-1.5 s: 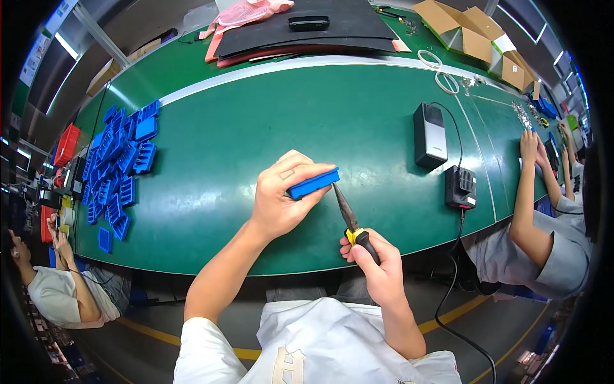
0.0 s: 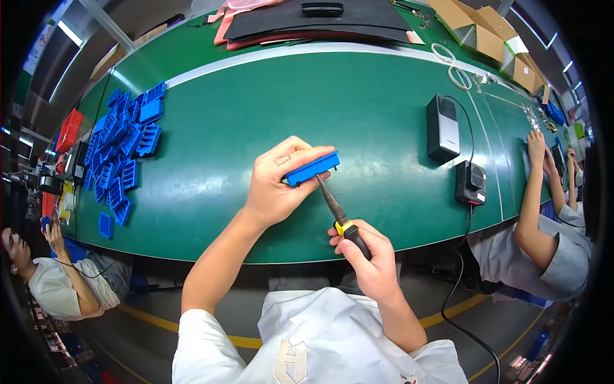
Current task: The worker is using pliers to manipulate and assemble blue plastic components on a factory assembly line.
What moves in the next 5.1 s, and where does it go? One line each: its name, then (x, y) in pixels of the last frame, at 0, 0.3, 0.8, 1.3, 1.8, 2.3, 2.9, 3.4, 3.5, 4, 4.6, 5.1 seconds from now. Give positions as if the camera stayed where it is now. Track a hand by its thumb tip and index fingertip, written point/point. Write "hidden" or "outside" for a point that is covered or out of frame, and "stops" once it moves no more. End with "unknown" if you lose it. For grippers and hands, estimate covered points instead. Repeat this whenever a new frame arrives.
yellow and black needle-nose pliers: (342, 224) (342, 225) (333, 231) (333, 234) (332, 234) (358, 232) (356, 228) (353, 230) (352, 224) (388, 181) stops
blue plastic battery holder: (312, 168) (312, 169) (313, 166) (314, 167) (317, 171) (308, 171) (311, 176) (309, 175) (312, 169) (313, 188) (343, 292) (346, 271)
left hand: (319, 175)/(333, 151) (319, 174)/(332, 153) (322, 171)/(331, 146) (328, 173)/(332, 148) (331, 179)/(335, 155) (323, 175)/(332, 151) (323, 181)/(336, 158) (326, 180)/(332, 160) (327, 177)/(331, 158) (321, 176)/(317, 156) (338, 301)/(340, 283) (343, 277)/(335, 262)
right hand: (342, 243)/(337, 236) (339, 244)/(341, 251) (340, 253)/(333, 256) (334, 253)/(328, 246) (333, 254)/(335, 257) (357, 253)/(349, 248) (355, 249)/(346, 239) (351, 249)/(350, 253) (351, 246)/(347, 250) (388, 218)/(399, 192) (351, 304)/(357, 283) (347, 278)/(350, 258)

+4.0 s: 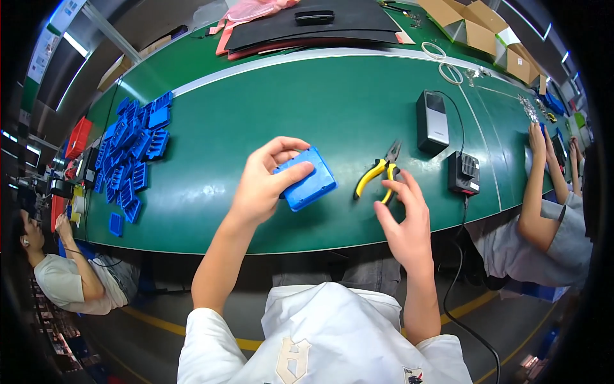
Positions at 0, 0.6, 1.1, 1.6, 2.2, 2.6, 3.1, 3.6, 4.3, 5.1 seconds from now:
blue plastic battery holder: (305, 179) (340, 281) (344, 263) (343, 262) (345, 270) (345, 265) (346, 266) (345, 268) (348, 287) (350, 281)
left hand: (312, 167)/(309, 149) (336, 291)/(337, 273) (342, 269)/(333, 254) (338, 268)/(333, 249) (330, 286)/(335, 260) (334, 278)/(339, 256) (338, 272)/(339, 259) (334, 271)/(341, 268) (334, 287)/(339, 283) (344, 295)/(339, 276)
right hand: (380, 207)/(390, 182) (347, 291)/(353, 271) (345, 269)/(348, 249) (350, 269)/(348, 247) (354, 272)/(342, 262) (350, 266)/(346, 256) (349, 266)/(348, 256) (350, 265)/(348, 257) (359, 282)/(352, 271) (382, 277)/(370, 255)

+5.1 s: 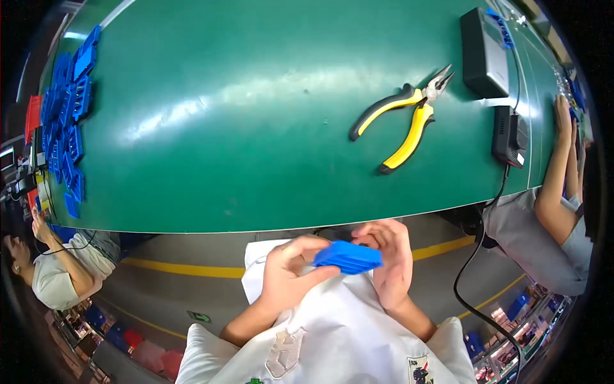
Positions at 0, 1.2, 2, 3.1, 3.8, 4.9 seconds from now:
blue plastic battery holder: (347, 257) (341, 229) (337, 233) (343, 234) (345, 245) (353, 268)
left hand: (339, 270)/(333, 244) (338, 239)/(313, 200) (329, 235)/(322, 206) (326, 249)/(337, 214) (327, 252)/(339, 224) (330, 259)/(345, 260)
right hand: (393, 267)/(376, 221) (345, 246)/(346, 206) (339, 253)/(337, 208) (344, 238)/(339, 220) (346, 247)/(341, 232) (357, 259)/(346, 261)

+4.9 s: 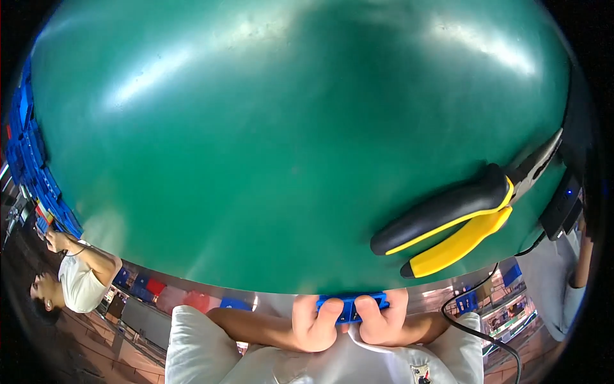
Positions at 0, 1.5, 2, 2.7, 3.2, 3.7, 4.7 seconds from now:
yellow and black needle-nose pliers: (472, 211) (472, 211) (472, 211) (472, 211) outside outside outside
blue plastic battery holder: (351, 306) (363, 253) (100, 231) hidden hidden hidden hidden
left hand: (328, 301)/(346, 290) (345, 241)/(358, 247) (85, 234)/(89, 225) (38, 216)/(30, 217) (273, 77)/outside unknown
right hand: (357, 298)/(346, 294) (371, 233)/(363, 239) (350, 276)/(335, 274) (434, 239)/(434, 236) outside outside outside

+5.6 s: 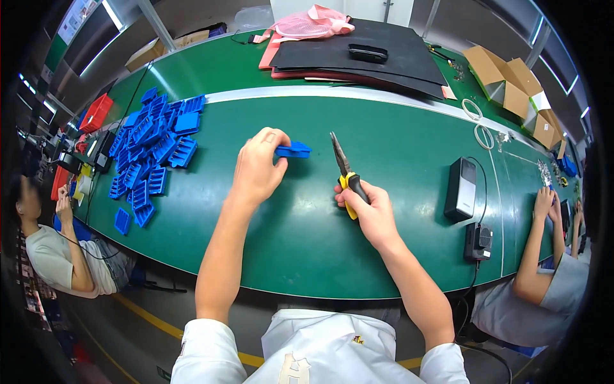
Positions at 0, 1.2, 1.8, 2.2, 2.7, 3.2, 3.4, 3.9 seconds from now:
yellow and black needle-nose pliers: (348, 180) (340, 190) stops
left hand: (282, 158)/(293, 137) (302, 154)/(299, 133) stops
right hand: (346, 192)/(340, 192) (338, 200)/(338, 208) stops

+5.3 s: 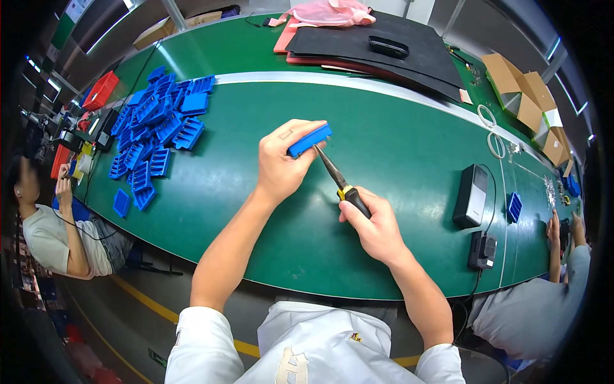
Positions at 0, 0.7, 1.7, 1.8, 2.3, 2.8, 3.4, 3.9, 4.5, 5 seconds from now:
yellow and black needle-nose pliers: (346, 192) (336, 200) (340, 199) (339, 201) (380, 152) stops
blue plastic battery holder: (310, 140) (310, 139) (314, 143) (308, 140) (292, 180) (346, 336) (358, 305) (358, 306) (359, 315) (359, 313)
left hand: (322, 146)/(325, 126) (323, 144)/(322, 122) (327, 149)/(328, 129) (319, 143)/(320, 123) (287, 167)/(298, 153) (327, 353)/(334, 322) (347, 311)/(345, 293) (355, 309)/(349, 291) (344, 320)/(353, 301) (348, 319)/(357, 304)
right hand: (343, 206)/(346, 216) (337, 216)/(332, 211) (338, 215)/(342, 222) (342, 218)/(345, 224) (367, 194)/(380, 161) (350, 336)/(351, 326) (364, 315)/(362, 291) (356, 315)/(360, 293) (362, 316)/(357, 308) (365, 315)/(357, 304)

